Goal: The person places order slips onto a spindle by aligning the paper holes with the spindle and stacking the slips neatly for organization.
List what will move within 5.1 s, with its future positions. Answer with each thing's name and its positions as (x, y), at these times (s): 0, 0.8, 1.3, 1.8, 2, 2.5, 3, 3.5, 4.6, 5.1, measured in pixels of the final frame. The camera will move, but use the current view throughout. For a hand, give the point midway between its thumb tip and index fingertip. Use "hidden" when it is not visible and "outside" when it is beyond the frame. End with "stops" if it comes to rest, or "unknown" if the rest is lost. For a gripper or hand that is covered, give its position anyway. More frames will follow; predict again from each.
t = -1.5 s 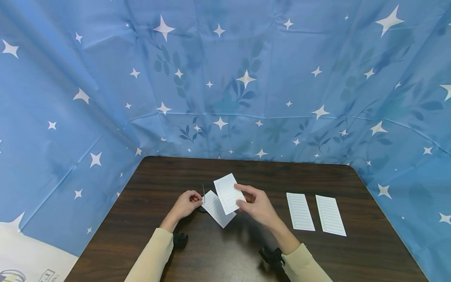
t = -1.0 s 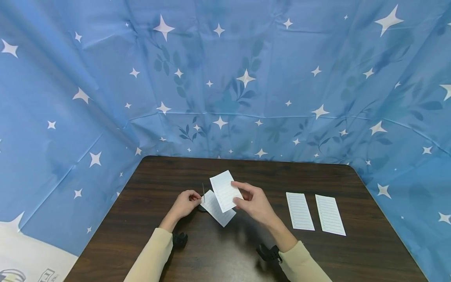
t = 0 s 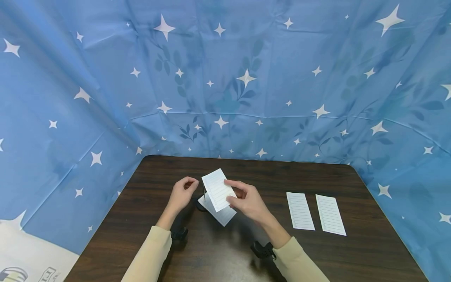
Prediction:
white lined order slip: (219, 190) (217, 191) (215, 192) (215, 192) (216, 192) (216, 193) (216, 194) (216, 197) (217, 201) (216, 202)
right hand: (229, 191) (226, 192) (225, 193) (226, 195) (226, 196) (226, 198) (226, 199) (226, 201) (226, 204) (226, 205)

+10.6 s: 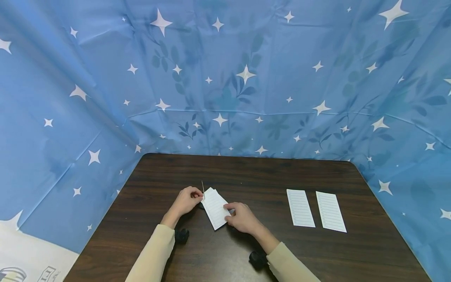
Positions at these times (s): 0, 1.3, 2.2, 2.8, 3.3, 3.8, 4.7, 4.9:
right hand: (228, 214) (239, 215) (249, 210) (256, 207) (265, 207) (273, 206) (293, 207) (298, 206)

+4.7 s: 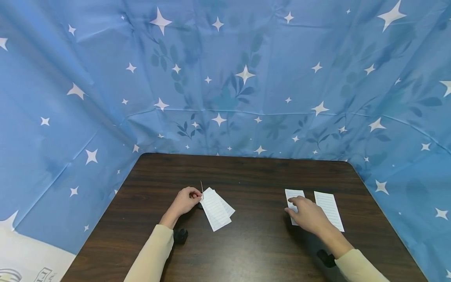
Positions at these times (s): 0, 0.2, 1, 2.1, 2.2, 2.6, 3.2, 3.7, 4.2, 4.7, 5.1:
white lined order slip: (295, 201) (295, 201) (295, 201) (296, 207) (296, 207) (295, 208) (293, 209) (289, 208) (287, 208) (284, 205) (281, 204)
right hand: (291, 207) (296, 206) (307, 208) (304, 212) (304, 212) (303, 212) (301, 211) (299, 208) (296, 208) (295, 208) (291, 207)

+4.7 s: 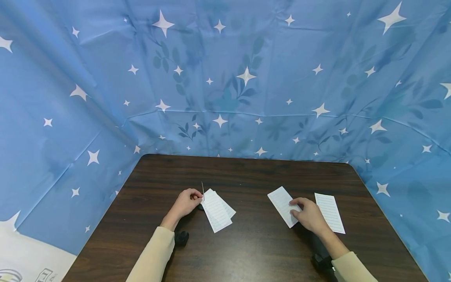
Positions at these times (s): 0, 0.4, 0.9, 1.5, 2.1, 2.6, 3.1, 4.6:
white lined order slip: (285, 206) (282, 205) (278, 202) (273, 200) (268, 198) (264, 196) (259, 195) (245, 192)
right hand: (295, 209) (292, 208) (287, 204) (282, 203) (278, 200) (273, 199) (268, 197) (254, 196)

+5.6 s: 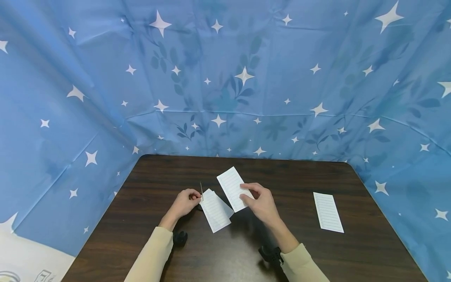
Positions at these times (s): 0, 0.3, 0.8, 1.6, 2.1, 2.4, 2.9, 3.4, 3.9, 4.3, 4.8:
white lined order slip: (235, 189) (231, 189) (228, 187) (221, 186) (218, 187) (217, 187) (215, 189) (213, 190) (213, 192) stops
left hand: (203, 200) (203, 200) (204, 199) (200, 194) (198, 182) (199, 177) stops
right hand: (243, 192) (240, 193) (237, 191) (230, 190) (228, 190) (226, 191) (223, 192) (224, 195) (224, 197) stops

